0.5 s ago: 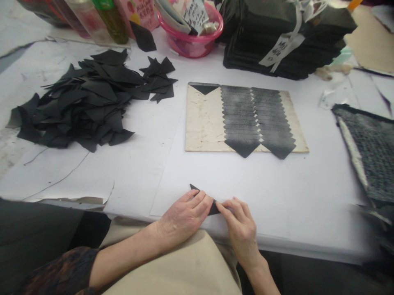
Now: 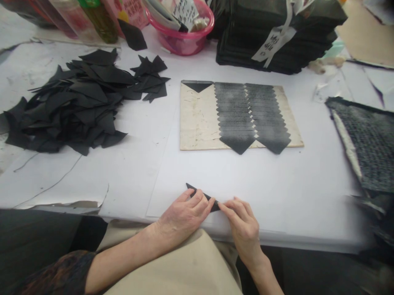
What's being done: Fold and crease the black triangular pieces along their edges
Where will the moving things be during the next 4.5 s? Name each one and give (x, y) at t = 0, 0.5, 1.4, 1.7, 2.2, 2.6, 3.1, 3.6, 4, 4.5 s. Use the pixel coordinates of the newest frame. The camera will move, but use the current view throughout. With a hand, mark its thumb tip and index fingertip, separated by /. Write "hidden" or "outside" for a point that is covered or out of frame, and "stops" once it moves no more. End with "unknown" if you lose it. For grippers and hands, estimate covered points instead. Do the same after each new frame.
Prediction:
black triangular piece: (205, 199) (204, 199) (203, 198) (205, 198) (204, 198) (204, 198) (205, 197) (211, 208) (222, 229) (222, 233)
left hand: (204, 209)/(214, 199) (208, 211)/(219, 203) (212, 214)/(222, 207) (210, 214)/(221, 206) (211, 213)/(222, 207) (211, 214)/(222, 207) (211, 213)/(221, 207) (223, 210)/(229, 207) (231, 220)/(230, 226) (228, 222)/(228, 230)
right hand: (228, 211)/(219, 203) (232, 213)/(224, 206) (233, 216)/(225, 206) (237, 214)/(231, 209) (235, 217)/(228, 207) (235, 218)/(228, 208) (227, 209)/(227, 207) (231, 212)/(232, 213) (241, 225)/(236, 221) (241, 226)/(236, 228)

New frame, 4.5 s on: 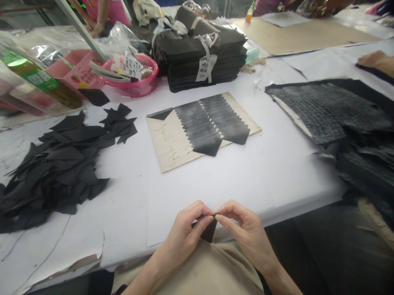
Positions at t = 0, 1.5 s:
right hand: (219, 215)/(217, 218) (218, 201)/(219, 209)

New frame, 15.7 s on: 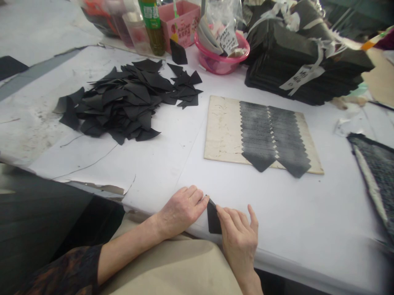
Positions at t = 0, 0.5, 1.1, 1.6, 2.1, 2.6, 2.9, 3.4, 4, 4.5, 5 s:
black triangular piece: (214, 218) (215, 218) (216, 221) (217, 221) (217, 221) (219, 222) (220, 222) (222, 219) stops
left hand: (203, 202)/(208, 198) (205, 207)/(209, 201) (209, 213)/(215, 207) (209, 215)/(217, 208) (213, 218)/(219, 213) (211, 220)/(221, 212) (216, 225)/(224, 218) (216, 225)/(228, 219) (223, 230)/(232, 225) (224, 231)/(234, 227) (227, 233)/(235, 231)
right hand: (224, 214)/(216, 207) (225, 215)/(216, 209) (229, 220)/(223, 217) (229, 222)/(221, 215) (231, 224)/(224, 216) (236, 230)/(227, 220) (236, 231)/(226, 219) (242, 237)/(234, 227) (245, 242)/(237, 231) (246, 243)/(239, 233) (247, 244)/(243, 237)

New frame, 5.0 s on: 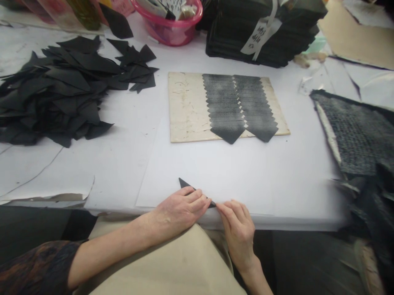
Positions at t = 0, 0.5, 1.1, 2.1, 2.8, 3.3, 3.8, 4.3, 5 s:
black triangular piece: (196, 195) (196, 194) (196, 194) (192, 208) (208, 224) (207, 227) (207, 225) (207, 223) (216, 223)
left hand: (202, 208)/(210, 203) (202, 207)/(213, 203) (204, 209)/(212, 205) (206, 206)/(206, 207) (213, 226)/(214, 228) (216, 229)/(217, 231) (219, 230)/(215, 233) (218, 227)/(215, 230) (215, 216)/(212, 222)
right hand: (223, 211)/(217, 207) (223, 212)/(217, 208) (224, 211)/(219, 206) (223, 217)/(215, 213) (223, 231)/(220, 223) (224, 232)/(221, 227) (224, 230)/(222, 231) (224, 229)/(220, 226) (233, 212)/(227, 211)

